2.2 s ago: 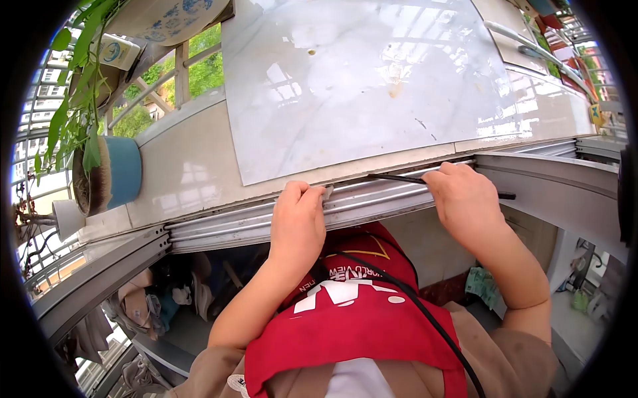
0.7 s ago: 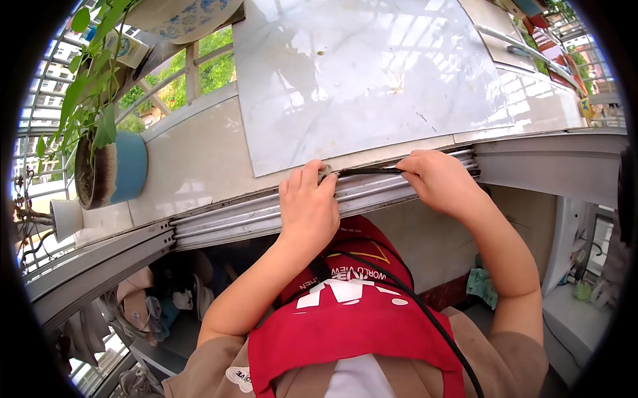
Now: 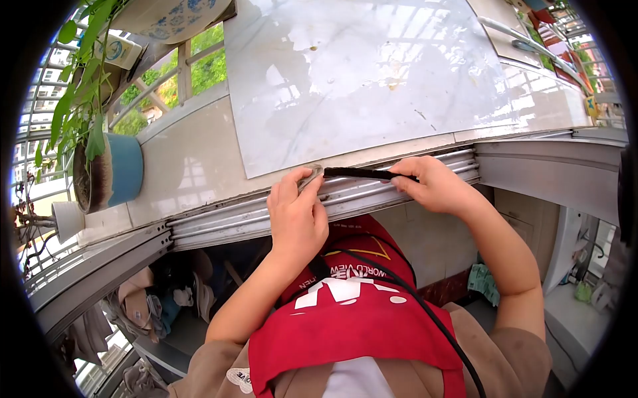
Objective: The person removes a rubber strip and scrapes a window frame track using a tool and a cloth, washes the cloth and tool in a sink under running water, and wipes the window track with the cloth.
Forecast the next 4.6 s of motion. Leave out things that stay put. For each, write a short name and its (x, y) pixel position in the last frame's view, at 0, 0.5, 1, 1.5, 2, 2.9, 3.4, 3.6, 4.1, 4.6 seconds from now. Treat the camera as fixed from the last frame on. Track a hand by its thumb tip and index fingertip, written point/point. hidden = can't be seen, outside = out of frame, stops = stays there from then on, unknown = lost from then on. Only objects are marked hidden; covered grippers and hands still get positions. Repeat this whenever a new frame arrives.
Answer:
black crevice brush: (384, 175) (392, 174) (389, 176) (384, 176) (387, 173) (385, 170) (383, 160) (376, 161) (375, 173) (379, 151)
small grey cloth: (312, 174) (317, 174) (315, 177) (292, 180) (300, 179) (313, 176) (298, 180) (302, 182) (297, 181) (269, 186)
left hand: (313, 202)/(320, 181) (334, 195)/(328, 179) (325, 199)/(326, 181) (303, 199)/(308, 190) (320, 197)/(325, 184) (317, 200)/(322, 181) (301, 199)/(311, 183) (308, 202)/(315, 184) (293, 204)/(303, 188) (286, 200)/(285, 188)
right hand: (395, 184)/(391, 178) (405, 179)/(402, 175) (411, 184)/(397, 173) (406, 178)/(393, 170) (403, 177)/(395, 172) (397, 174)/(393, 171) (397, 158)/(392, 155) (400, 162)/(388, 161) (398, 179)/(381, 169) (402, 165)/(385, 146)

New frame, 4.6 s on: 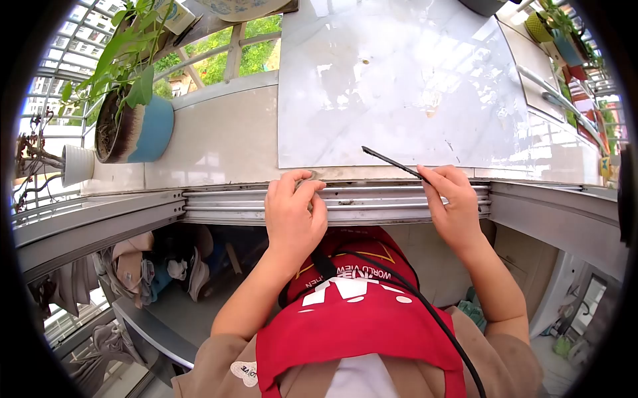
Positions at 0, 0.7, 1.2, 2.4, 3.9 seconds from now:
black crevice brush: (411, 171) (229, 233) (238, 274) (442, 152) (304, 192)
small grey cloth: (304, 180) (248, 242) (258, 278) (187, 186) (266, 193)
left hand: (317, 197)/(319, 185) (222, 221)/(236, 225) (228, 265)/(241, 262) (207, 196)/(198, 190) (215, 223)/(210, 222)
right hand: (428, 188)/(418, 168) (360, 188)/(356, 189) (367, 188)/(364, 190) (435, 183)/(435, 167) (318, 209)/(276, 193)

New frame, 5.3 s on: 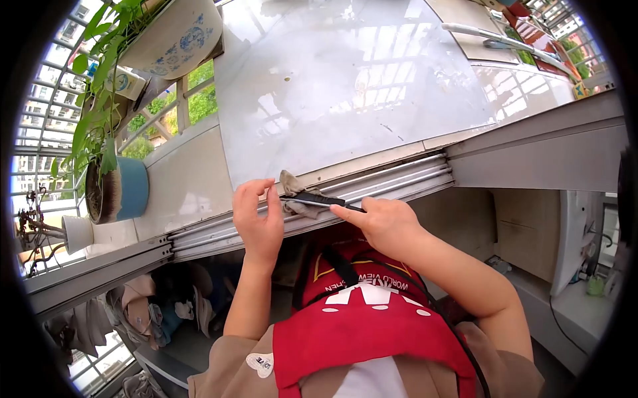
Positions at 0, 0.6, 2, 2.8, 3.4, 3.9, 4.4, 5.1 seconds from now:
black crevice brush: (334, 203) (429, 194) (471, 277) (538, 329) (566, 293) (576, 256) (571, 242) (568, 240)
small grey cloth: (299, 196) (410, 168) (439, 225) (572, 268) (583, 238) (587, 225) (569, 232) (565, 234)
left hand: (268, 189)/(267, 181) (303, 178)/(303, 169) (417, 209)/(434, 216) (574, 258)/(572, 270) (584, 234)/(581, 235) (590, 223)/(585, 222) (569, 228)/(567, 230) (560, 235)/(555, 237)
right hand: (368, 217)/(341, 208) (438, 231)/(429, 208) (467, 304)/(470, 286) (531, 338)/(535, 331) (564, 298)/(564, 294) (576, 256)/(575, 256) (573, 238)/(570, 236) (571, 235)/(565, 238)

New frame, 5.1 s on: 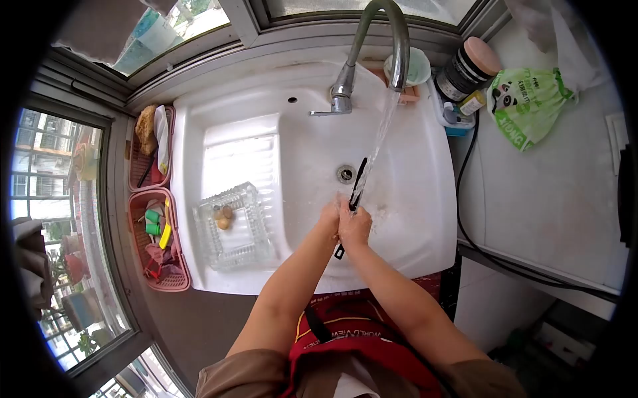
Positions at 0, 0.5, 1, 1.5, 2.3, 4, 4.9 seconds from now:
black crevice brush: (353, 204) (372, 211) (351, 212) (354, 248) (366, 199) hidden outside
small grey cloth: (343, 199) (345, 206) (335, 217) (342, 250) (352, 208) hidden outside
left hand: (346, 194)/(350, 202) (335, 198)/(331, 198) (327, 195)/(325, 190) (337, 207)/(343, 209) (350, 189)/(356, 195) unknown
right hand: (342, 198)/(345, 216) (361, 202)/(361, 208) (341, 210)/(343, 215) (353, 255)/(342, 251) (362, 192)/(357, 190) unknown

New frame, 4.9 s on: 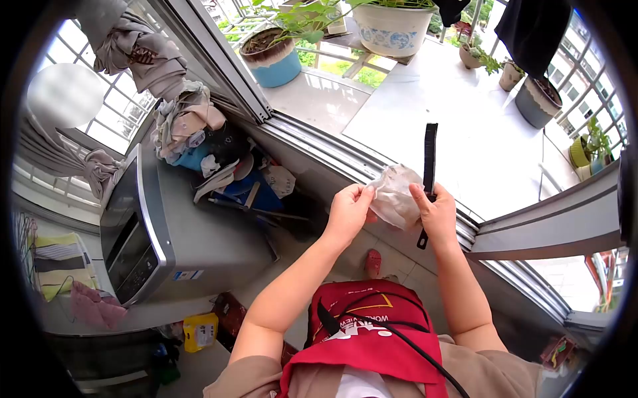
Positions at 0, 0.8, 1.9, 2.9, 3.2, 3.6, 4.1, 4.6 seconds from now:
black crevice brush: (429, 184) (390, 196) (324, 147) (277, 132) (323, 157) (269, 133) (307, 147) (366, 188)
small grey cloth: (396, 196) (364, 176) (307, 132) (270, 121) (316, 144) (269, 125) (298, 130) (358, 162)
left hand: (372, 188)/(377, 196) (342, 179)/(347, 168) (297, 136)/(302, 126) (271, 139)/(271, 125) (304, 155)/(309, 144) (263, 136)/(266, 128) (278, 132)/(283, 125) (353, 183)/(357, 176)
right hand: (412, 185)/(420, 198) (405, 224)/(391, 194) (341, 174)/(324, 150) (292, 150)/(282, 135) (333, 175)/(322, 158) (282, 149)/(274, 138) (308, 163)/(300, 144) (380, 218)/(373, 198)

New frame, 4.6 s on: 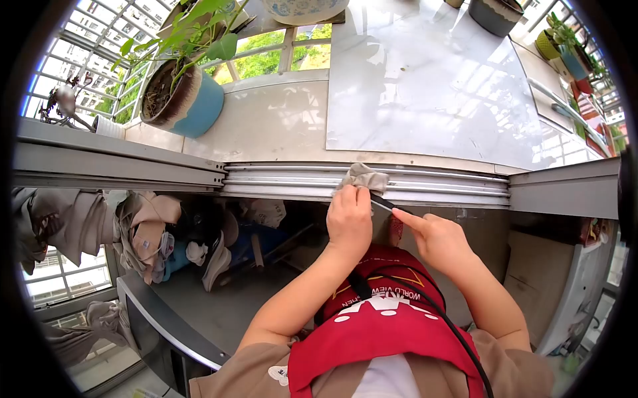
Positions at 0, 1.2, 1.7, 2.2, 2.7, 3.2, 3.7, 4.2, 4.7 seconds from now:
black crevice brush: (391, 207) (475, 202) (516, 238) (523, 258) (528, 262) (516, 247) (484, 224) (501, 226) (491, 231)
small grey cloth: (364, 180) (451, 184) (471, 189) (484, 185) (425, 194) (510, 197) (484, 198) (506, 193) (508, 194)
left hand: (369, 205)/(370, 195) (428, 190)/(434, 187) (453, 197)/(464, 189) (470, 189)/(484, 191) (414, 200)/(420, 196) (495, 203)/(505, 197) (473, 204)/(473, 199) (481, 202)/(486, 199) (490, 198)/(500, 195)
right hand: (422, 233)/(405, 215) (497, 225)/(489, 205) (518, 264)/(520, 243) (521, 282)/(525, 262) (526, 287)/(531, 266) (512, 272)/(517, 249) (486, 260)/(490, 235) (500, 252)/(500, 231) (506, 237)/(501, 224)

